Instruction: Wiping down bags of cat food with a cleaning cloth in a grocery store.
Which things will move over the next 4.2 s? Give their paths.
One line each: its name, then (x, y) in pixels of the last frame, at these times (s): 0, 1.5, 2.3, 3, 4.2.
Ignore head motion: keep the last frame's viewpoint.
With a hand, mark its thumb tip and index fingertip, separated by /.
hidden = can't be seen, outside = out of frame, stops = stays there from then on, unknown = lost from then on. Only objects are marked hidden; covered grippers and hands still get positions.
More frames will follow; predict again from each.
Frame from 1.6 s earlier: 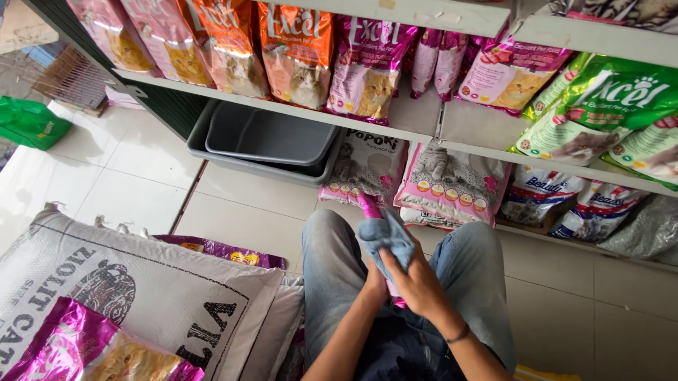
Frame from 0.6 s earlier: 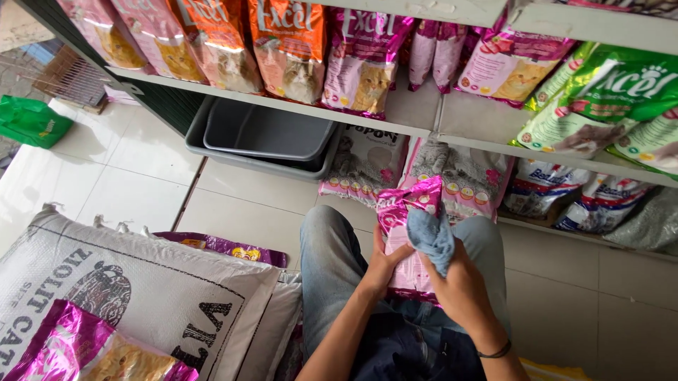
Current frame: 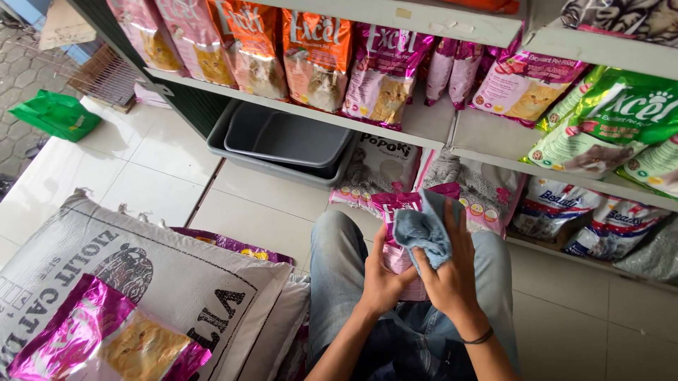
blue cleaning cloth: (426, 230) (120, 304) (277, 233) (451, 160) (420, 248)
magenta Excel cat food bag: (408, 243) outside (68, 339) stops
magenta Excel cat food bag: (383, 76) (383, 76) (383, 76) (390, 70) (370, 238)
left hand: (421, 263)/(394, 221) outside/(58, 371) (113, 334)/(62, 343) (407, 111)/(373, 66) (323, 233)/(337, 229)
right hand: (414, 251)/(430, 214) (104, 321)/(132, 314) (273, 229)/(277, 245) (447, 163)/(443, 150) (404, 251)/(400, 246)

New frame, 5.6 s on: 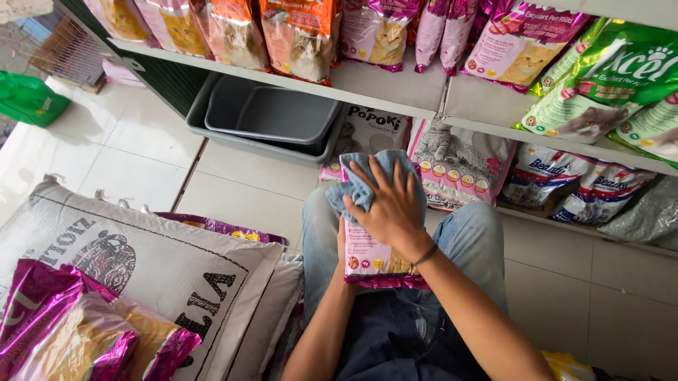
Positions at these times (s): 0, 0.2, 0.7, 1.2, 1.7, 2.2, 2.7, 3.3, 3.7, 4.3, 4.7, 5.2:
blue cleaning cloth: (371, 185) (367, 207) (378, 184) (374, 209) (364, 245) (367, 239) (376, 194) (384, 192) (373, 240) (359, 247) (379, 202) (368, 189)
magenta Excel cat food bag: (381, 228) (372, 217) (376, 221) (371, 221) (374, 221) (361, 221) (364, 221) (365, 221) (370, 215) (372, 215) (367, 217) (380, 226)
left hand: (346, 210)/(371, 194) (339, 220)/(364, 200) (338, 208)/(362, 192) (340, 213)/(357, 200) (335, 219)/(358, 204) (328, 212)/(351, 202) (327, 211)/(347, 201) (329, 214)/(353, 203) (332, 206)/(371, 195) (340, 211)/(358, 195) (341, 207)/(361, 196) (345, 218)/(370, 203)
right hand: (346, 200)/(353, 161) (340, 234)/(347, 191) (364, 197)/(378, 163) (353, 228)/(365, 187) (336, 273)/(344, 230) (346, 267)/(358, 224) (370, 205)/(378, 181) (378, 200)/(394, 167) (350, 267)/(348, 230) (332, 283)/(330, 245) (372, 214)/(385, 185) (345, 207)/(348, 172)

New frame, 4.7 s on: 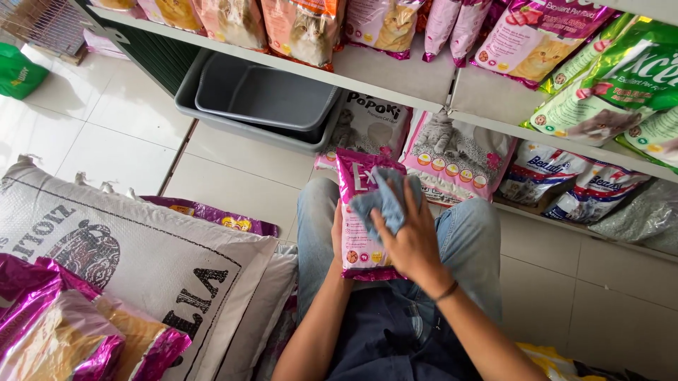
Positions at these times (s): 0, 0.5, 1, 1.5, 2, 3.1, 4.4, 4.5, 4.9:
blue cleaning cloth: (383, 201) (373, 187) (382, 246) (443, 210) (441, 224) (392, 259) (382, 261) (385, 261) (391, 189)
magenta Excel cat food bag: (371, 216) (382, 224) (378, 214) (420, 206) (391, 219) (381, 216) (379, 221) stops
left hand: (341, 202)/(363, 191) (345, 213)/(371, 198) (344, 204)/(376, 199) (379, 211)/(375, 187) (374, 225)/(388, 223) (358, 206)/(390, 206) (341, 205)/(372, 197) (339, 201)/(374, 194) (348, 200)/(380, 198)
right hand: (376, 213)/(390, 183) (348, 205)/(352, 168) (366, 267)/(383, 226) (424, 225)/(426, 211) (418, 243)/(416, 238) (366, 285)/(375, 245) (358, 284)/(360, 247) (364, 285)/(366, 248) (383, 199)/(405, 177)

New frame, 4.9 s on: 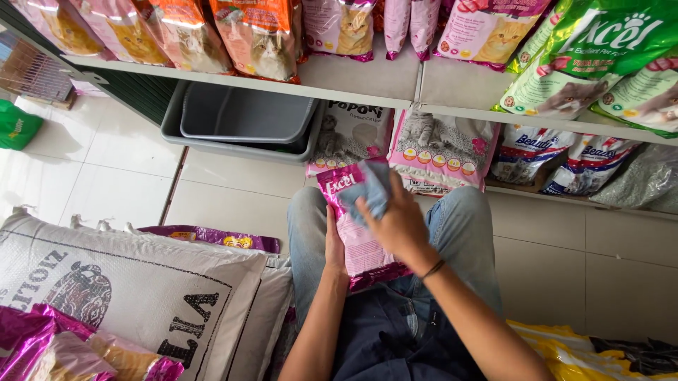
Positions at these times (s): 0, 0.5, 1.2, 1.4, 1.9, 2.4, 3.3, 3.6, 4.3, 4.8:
blue cleaning cloth: (368, 190) (372, 215) (434, 217) (410, 214) (371, 247) outside (260, 288) (408, 149) (491, 69) (479, 84)
magenta Excel cat food bag: (362, 225) (368, 224) (391, 221) (380, 217) (258, 255) outside outside hidden hidden hidden
magenta Excel cat food bag: (488, 30) (488, 30) (488, 30) (488, 30) (488, 30) (488, 30) (488, 30) (488, 30) (460, 35) (473, 34)
left hand: (331, 207)/(362, 200) (343, 211)/(367, 199) (378, 229)/(384, 217) (383, 225)/(381, 215) (263, 294)/(231, 256) outside (239, 320)/(214, 293) (388, 152)/(382, 121) (472, 13)/outside (462, 42)/(445, 16)
right hand: (360, 202)/(381, 177) (352, 234)/(375, 183) (409, 226)/(408, 217) (390, 228)/(403, 209) (361, 258)/(357, 251) outside (281, 270)/(267, 263) (413, 135)/(400, 124) (494, 41)/(495, 31) (476, 65)/(470, 57)

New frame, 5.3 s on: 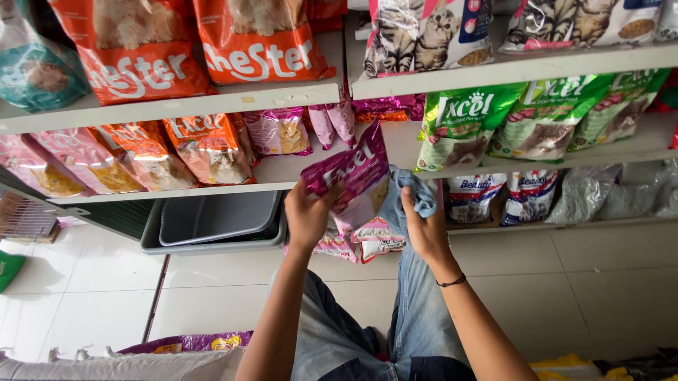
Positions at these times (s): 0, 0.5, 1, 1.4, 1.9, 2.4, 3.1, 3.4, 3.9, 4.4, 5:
blue cleaning cloth: (408, 199) (417, 256) (398, 274) (334, 300) (328, 296) (369, 249) (346, 285) (359, 278) (351, 239) (315, 315) (305, 239)
magenta Excel cat food bag: (353, 185) (363, 239) (341, 275) (350, 270) (349, 270) (349, 274) (351, 273) (344, 273) (352, 277) (359, 272) (360, 277)
left hand: (340, 185)/(331, 174) (332, 228)/(336, 229) (303, 269)/(328, 261) (312, 271)/(339, 257) (313, 271)/(338, 261) (310, 267)/(342, 255) (314, 267)/(345, 259) (310, 268)/(342, 257) (314, 269)/(336, 267) (331, 285)/(355, 277) (323, 273)/(354, 265)
right hand: (404, 191)/(401, 182) (408, 231)/(399, 241) (394, 253)/(389, 267) (313, 343)/(327, 272) (342, 317)/(346, 281) (367, 272)/(379, 260) (350, 298)/(368, 263) (366, 287)/(378, 276) (355, 229)/(369, 225) (326, 378)/(309, 361) (351, 285)/(363, 278)

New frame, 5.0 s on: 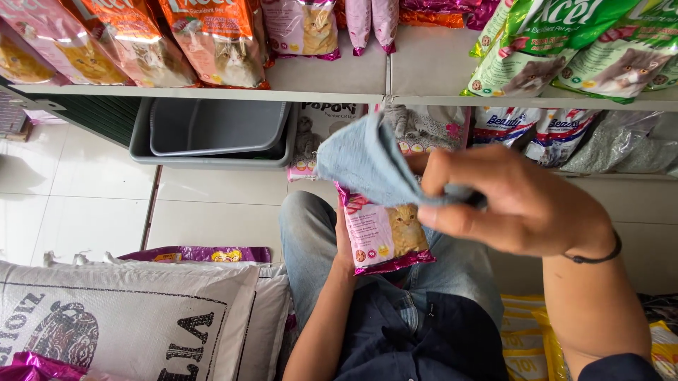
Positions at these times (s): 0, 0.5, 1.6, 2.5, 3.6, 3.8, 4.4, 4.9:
blue cleaning cloth: (371, 164) (379, 212) (369, 220) (381, 182) (366, 219) (360, 192) (369, 216) (377, 209)
left hand: (341, 202)/(376, 197) (338, 199)/(375, 193) (344, 232)/(349, 209) (345, 205)/(372, 193) (337, 212)/(358, 195) (339, 210)/(358, 192) (366, 220)/(367, 201) (340, 206)/(361, 200)
right hand: (430, 226)/(443, 218) (387, 260)/(386, 252) (335, 253)/(336, 214) (350, 195)/(361, 160) (338, 241)/(344, 200) (333, 210)/(332, 177) (338, 235)/(346, 193) (355, 217)/(368, 185)

